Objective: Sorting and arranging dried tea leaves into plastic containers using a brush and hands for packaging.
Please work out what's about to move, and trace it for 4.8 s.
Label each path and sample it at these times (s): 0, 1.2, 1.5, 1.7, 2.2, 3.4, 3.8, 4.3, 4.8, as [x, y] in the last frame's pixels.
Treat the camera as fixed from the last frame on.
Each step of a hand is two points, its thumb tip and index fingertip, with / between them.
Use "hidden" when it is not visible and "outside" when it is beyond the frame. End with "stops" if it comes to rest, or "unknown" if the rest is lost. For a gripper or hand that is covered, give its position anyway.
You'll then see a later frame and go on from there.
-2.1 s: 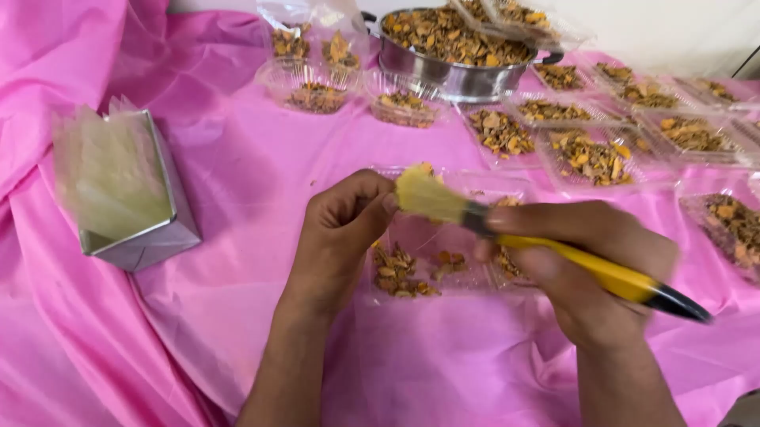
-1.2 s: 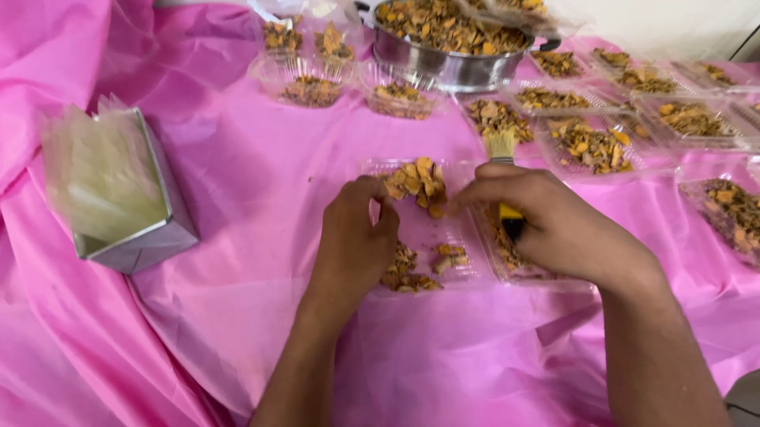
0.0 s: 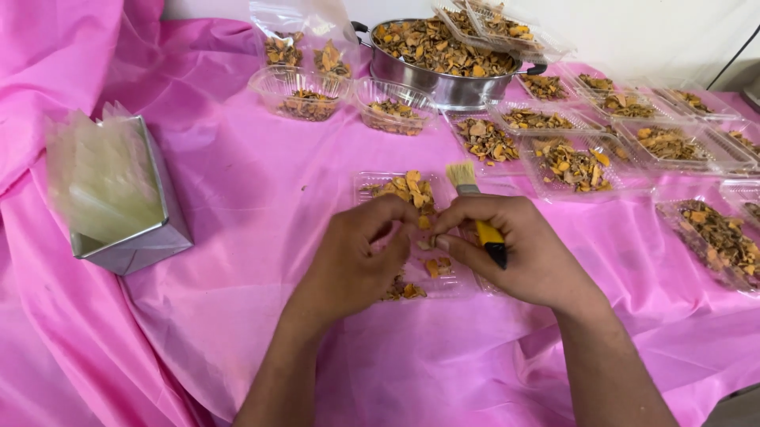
yellow-handled paintbrush: [479, 216] [508, 221] [541, 233] [536, 247] [494, 242] [503, 211] [514, 254] [525, 245] [534, 241]
dried leaf piece: [425, 242] [414, 220] [414, 219] [406, 215] [402, 205] [420, 222] [407, 210] [394, 200] [400, 202]
left hand: [407, 228]/[417, 238] [404, 215]/[412, 228] [398, 211]/[409, 215] [392, 209]/[398, 215] [394, 208]/[397, 220] [406, 235]/[405, 232] [394, 226]/[395, 226] [382, 210]/[377, 227] [395, 206]/[401, 218]
right hand: [442, 243]/[432, 237] [480, 227]/[447, 217] [560, 213]/[531, 204] [523, 227]/[495, 233] [483, 219]/[465, 237] [467, 202]/[472, 173] [484, 243]/[480, 214] [497, 228]/[492, 217] [507, 222]/[509, 220]

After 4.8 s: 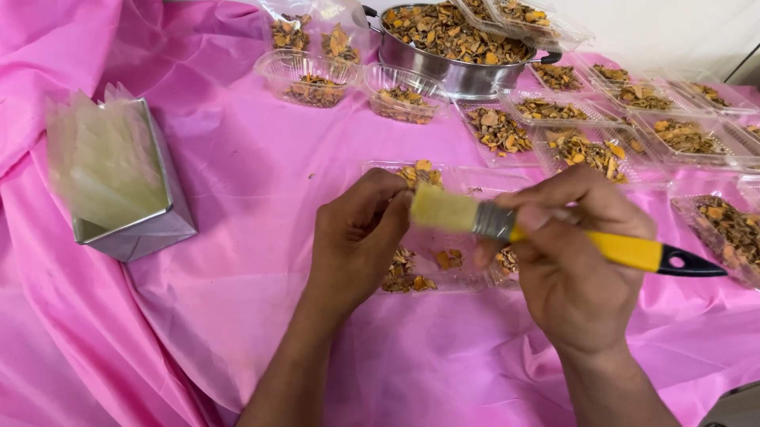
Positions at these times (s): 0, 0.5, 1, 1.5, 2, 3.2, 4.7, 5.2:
yellow-handled paintbrush: [556, 235] [561, 229] [463, 175] [505, 205] [497, 214] [493, 215] [484, 251] [488, 286]
dried leaf piece: hidden hidden hidden hidden hidden [444, 237] [409, 199] [406, 197]
left hand: [406, 197]/[412, 209] [403, 202]/[407, 216] [401, 206]/[417, 204] [376, 223]/[388, 227] [366, 230]/[394, 210] [416, 227]/[432, 234] [395, 218]/[393, 222] [394, 212]/[387, 225]
right hand: [527, 215]/[529, 213] [520, 207]/[512, 196] [428, 184]/[428, 193] [478, 207]/[470, 186] [468, 226]/[471, 234] [450, 236]/[442, 229] [471, 260]/[474, 230] [486, 293]/[459, 284]

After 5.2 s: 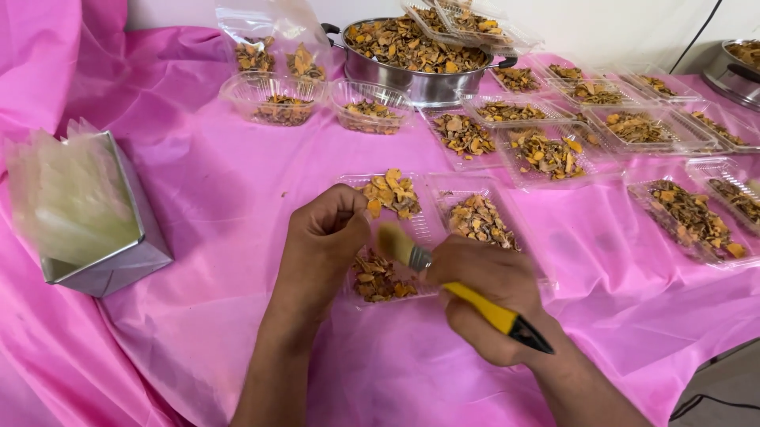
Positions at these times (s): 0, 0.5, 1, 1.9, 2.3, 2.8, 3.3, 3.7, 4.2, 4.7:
yellow-handled paintbrush: [455, 285] [453, 201] [448, 207] [466, 226] [441, 206] [514, 227] [446, 264] [422, 205] [444, 211] [390, 238]
dried leaf piece: [374, 208] [387, 216] [385, 213] [405, 232] [383, 226] [369, 216] [377, 214] [384, 213] hidden hidden
left hand: [364, 223]/[357, 235] [375, 230]/[366, 241] [380, 215]/[381, 233] [398, 233]/[398, 252] [385, 237]/[381, 242] [361, 225]/[350, 233] [360, 224]/[355, 232] [374, 228]/[374, 237] [350, 218]/[361, 221] [346, 217]/[347, 210]
right hand: [453, 292]/[428, 286] [430, 196]/[403, 202] [392, 225]/[394, 221] [417, 246]/[414, 241] [395, 244]/[389, 233] [488, 212]/[478, 205] [434, 269]/[419, 246] [396, 214]/[381, 207] [431, 235]/[393, 219] [366, 288]/[367, 269]

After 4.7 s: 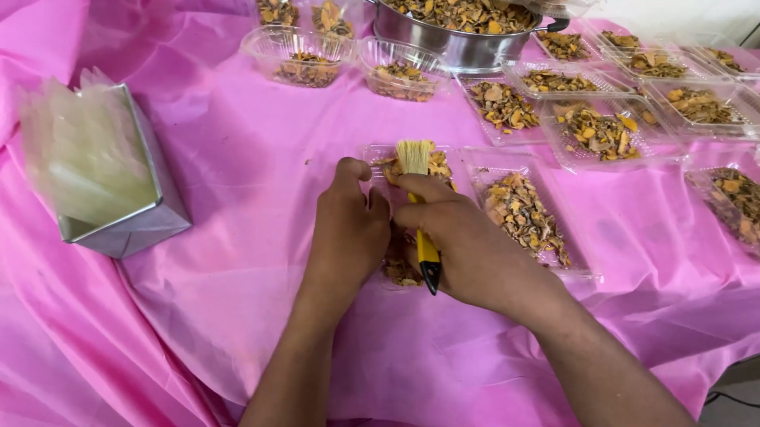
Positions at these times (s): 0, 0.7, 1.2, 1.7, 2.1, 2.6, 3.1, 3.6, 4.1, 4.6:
yellow-handled paintbrush: [422, 217] [493, 201] [479, 215] [551, 229] [507, 234] [532, 209] [478, 211] [501, 235] [517, 206] [479, 159]
dried leaf piece: hidden [439, 222] [440, 223] [403, 190] [400, 185] [397, 178] [434, 197] hidden hidden hidden
left hand: [374, 191]/[374, 184] [429, 221]/[436, 227] [423, 227]/[426, 243] [397, 195]/[375, 218] [391, 178]/[382, 206] [388, 179]/[380, 203] [425, 193]/[420, 217] [404, 183]/[398, 210] [398, 177]/[392, 204] [373, 189]/[381, 176]
right hand: [393, 269]/[395, 250] [447, 230]/[447, 230] [447, 231]/[446, 227] [527, 238]/[523, 195] [484, 232]/[465, 211] [502, 199]/[480, 187] [445, 207]/[443, 204] [486, 241]/[471, 215] [488, 194]/[463, 185] [451, 160]/[440, 154]

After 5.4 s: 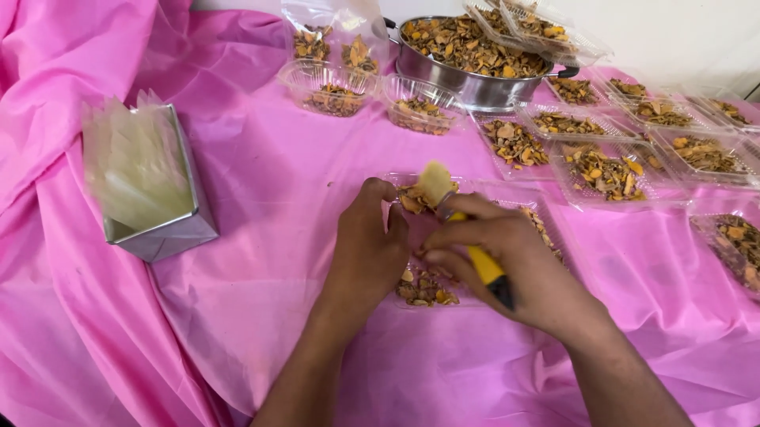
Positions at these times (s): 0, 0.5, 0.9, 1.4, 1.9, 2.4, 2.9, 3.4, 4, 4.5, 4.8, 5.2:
yellow-handled paintbrush: [467, 236] [517, 250] [515, 253] [535, 277] [540, 261] [505, 229] [499, 242] [533, 273] [478, 214] [446, 227] [429, 237] [477, 213]
dried leaf piece: hidden [455, 251] [456, 258] [446, 235] [437, 215] [453, 223] [448, 238] [434, 221] [436, 214] hidden hidden hidden
left hand: [391, 212]/[397, 206] [455, 242]/[458, 252] [451, 252]/[455, 262] [424, 234]/[412, 245] [425, 226]/[414, 240] [434, 227]/[442, 234] [448, 251]/[433, 259] [429, 231]/[410, 245] [429, 228]/[420, 243] [394, 198]/[399, 207] [401, 208]/[406, 218] [407, 208]/[415, 218]
right hand: [428, 252]/[428, 265] [480, 259]/[470, 239] [466, 260]/[471, 246] [517, 274]/[503, 241] [517, 238]/[495, 222] [465, 228]/[461, 222] [465, 250]/[459, 251] [506, 264]/[492, 262] [453, 219]/[442, 210] [421, 257]/[410, 256] [420, 275]/[408, 271] [442, 234]/[435, 239]

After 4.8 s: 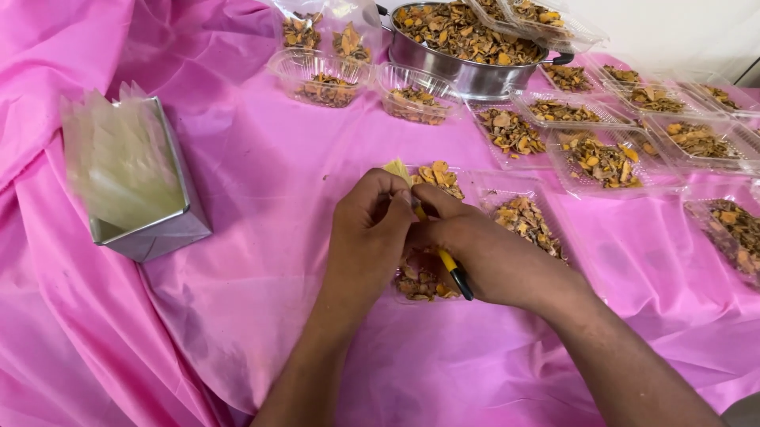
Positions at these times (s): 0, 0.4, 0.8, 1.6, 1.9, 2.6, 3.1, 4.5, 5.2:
yellow-handled paintbrush: [430, 231] [479, 206] [500, 206] [561, 255] [537, 254] [489, 237] [508, 228] [481, 191] [448, 260]
dried leaf piece: hidden [432, 222] [445, 204] hidden hidden [443, 212] [462, 231] hidden hidden
left hand: [400, 202]/[407, 212] [407, 202]/[416, 212] [438, 218]/[446, 232] [425, 225]/[415, 228] [433, 208]/[430, 220] [442, 217]/[424, 241] [454, 236]/[457, 252] [424, 203]/[426, 216] [388, 199]/[396, 209]
right hand: [422, 270]/[409, 266] [444, 228]/[438, 234] [454, 217]/[451, 224] [524, 242]/[514, 213] [505, 252]/[500, 221] [457, 233]/[455, 219] [478, 234]/[472, 223] [442, 195]/[441, 205] [415, 292]/[397, 296]

